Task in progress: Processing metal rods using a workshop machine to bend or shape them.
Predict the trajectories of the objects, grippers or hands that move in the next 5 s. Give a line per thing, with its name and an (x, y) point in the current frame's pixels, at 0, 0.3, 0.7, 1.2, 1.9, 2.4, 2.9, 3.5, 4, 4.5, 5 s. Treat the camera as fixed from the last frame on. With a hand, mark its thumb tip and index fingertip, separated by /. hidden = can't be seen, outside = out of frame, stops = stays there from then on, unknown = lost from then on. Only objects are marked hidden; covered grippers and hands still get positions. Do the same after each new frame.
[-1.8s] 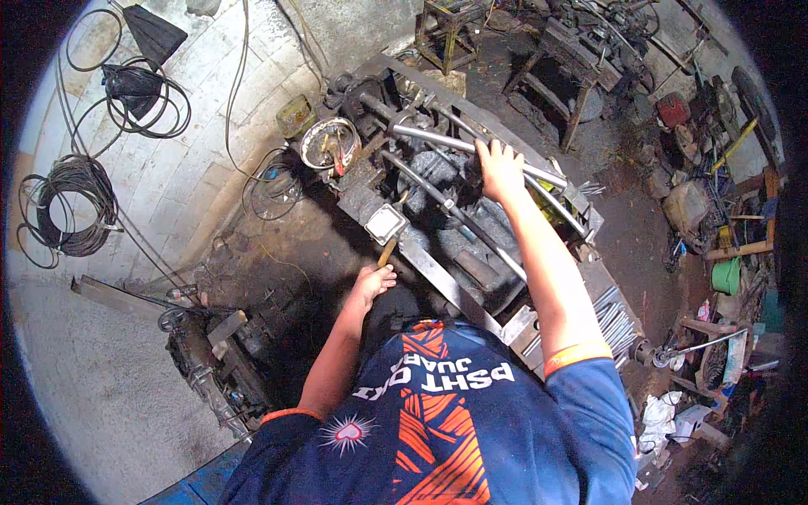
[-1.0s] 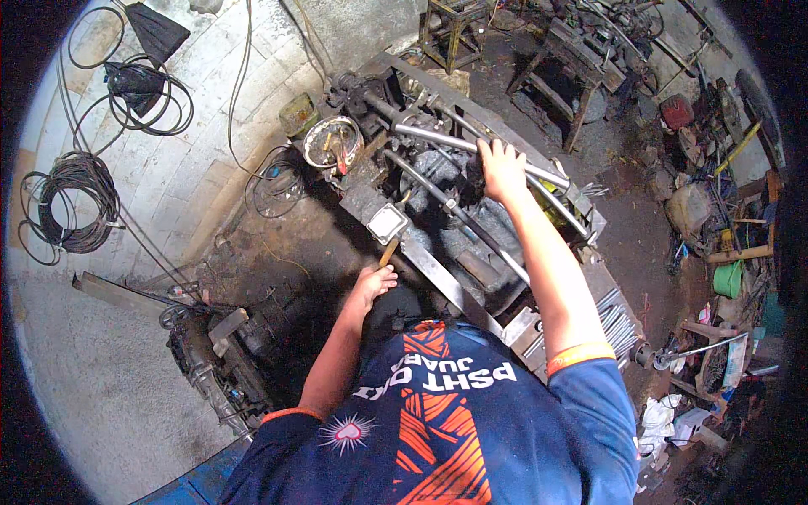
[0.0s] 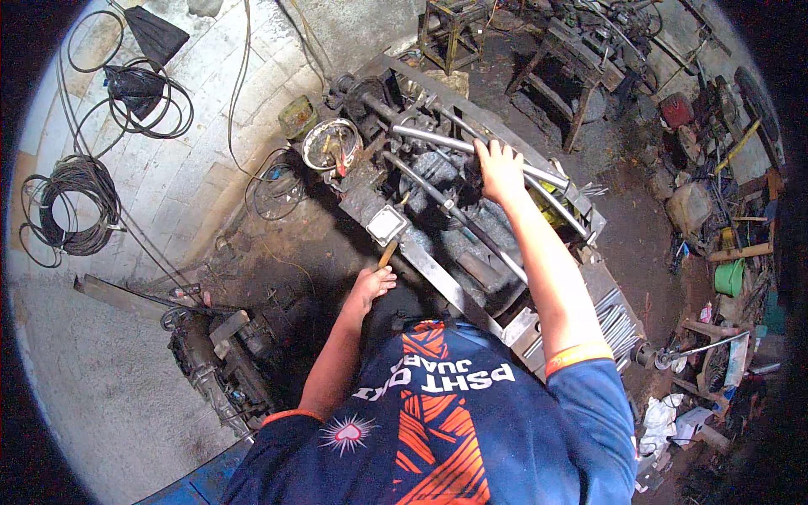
right hand: (492, 176)/(479, 140) (492, 177)/(479, 141) (490, 182)/(478, 139) (487, 185)/(479, 140) (483, 190)/(477, 138) (518, 180)/(508, 151) (519, 180)/(507, 146) (519, 181)/(506, 143) (515, 175)/(503, 146) stops

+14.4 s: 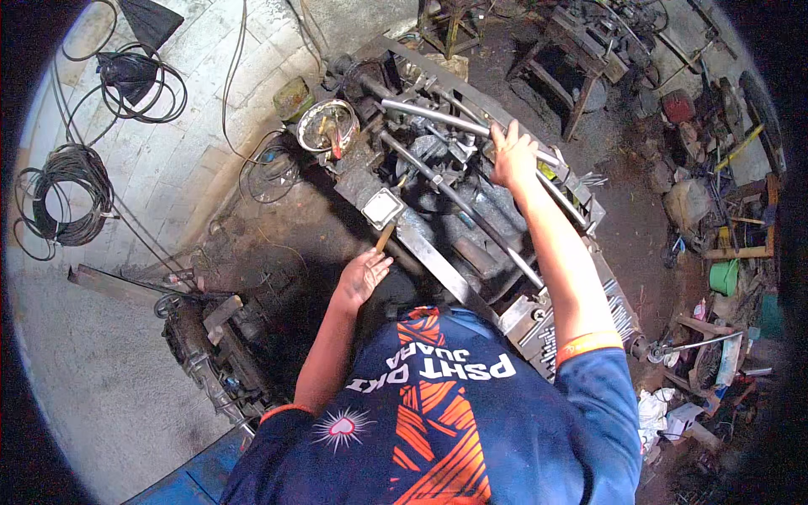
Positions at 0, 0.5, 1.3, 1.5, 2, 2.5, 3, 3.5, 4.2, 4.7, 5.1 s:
yellow-brown switch lever: (384, 237) (383, 242) (382, 241) (382, 239) (380, 239) (381, 239) (380, 239) (379, 240) (383, 235) (392, 222) (395, 211)
left hand: (370, 250)/(380, 251) (367, 254)/(376, 255) (369, 256)/(372, 253) (371, 255)/(372, 254) (370, 254)/(371, 253) (371, 251)/(372, 253) (373, 249)/(374, 254) (374, 252)/(372, 254) (378, 245)/(377, 250) (397, 224)/(389, 228) (421, 233)/(422, 218)
right hand: (497, 169)/(497, 127) (475, 132)/(492, 131) (472, 134)/(491, 133) (470, 131)/(489, 132) (470, 132)/(487, 133) (469, 133)/(484, 132) (469, 133)/(486, 131) (467, 132)/(482, 130) (467, 134)/(483, 133) (466, 129)/(485, 128) (468, 137)/(488, 138)

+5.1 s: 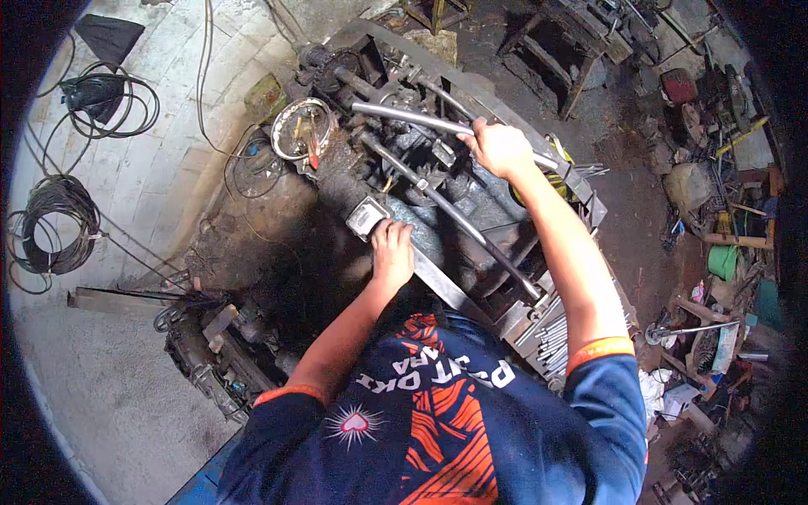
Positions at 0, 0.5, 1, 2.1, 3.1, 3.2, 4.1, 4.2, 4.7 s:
yellow-brown switch lever: (383, 221) (398, 227) (399, 220) hidden hidden hidden hidden hidden hidden
left hand: (412, 242)/(412, 227) (424, 245)/(426, 230) (433, 240)/(430, 226) (431, 237)/(430, 223) (428, 246)/(434, 211) (425, 241)/(433, 210) (426, 248)/(427, 225) (424, 241)/(428, 227) (426, 248)/(427, 228)
right hand: (460, 138)/(482, 137) (463, 141)/(488, 140) (467, 137)/(487, 131) (498, 156)/(498, 127) (495, 166)/(499, 126) stops

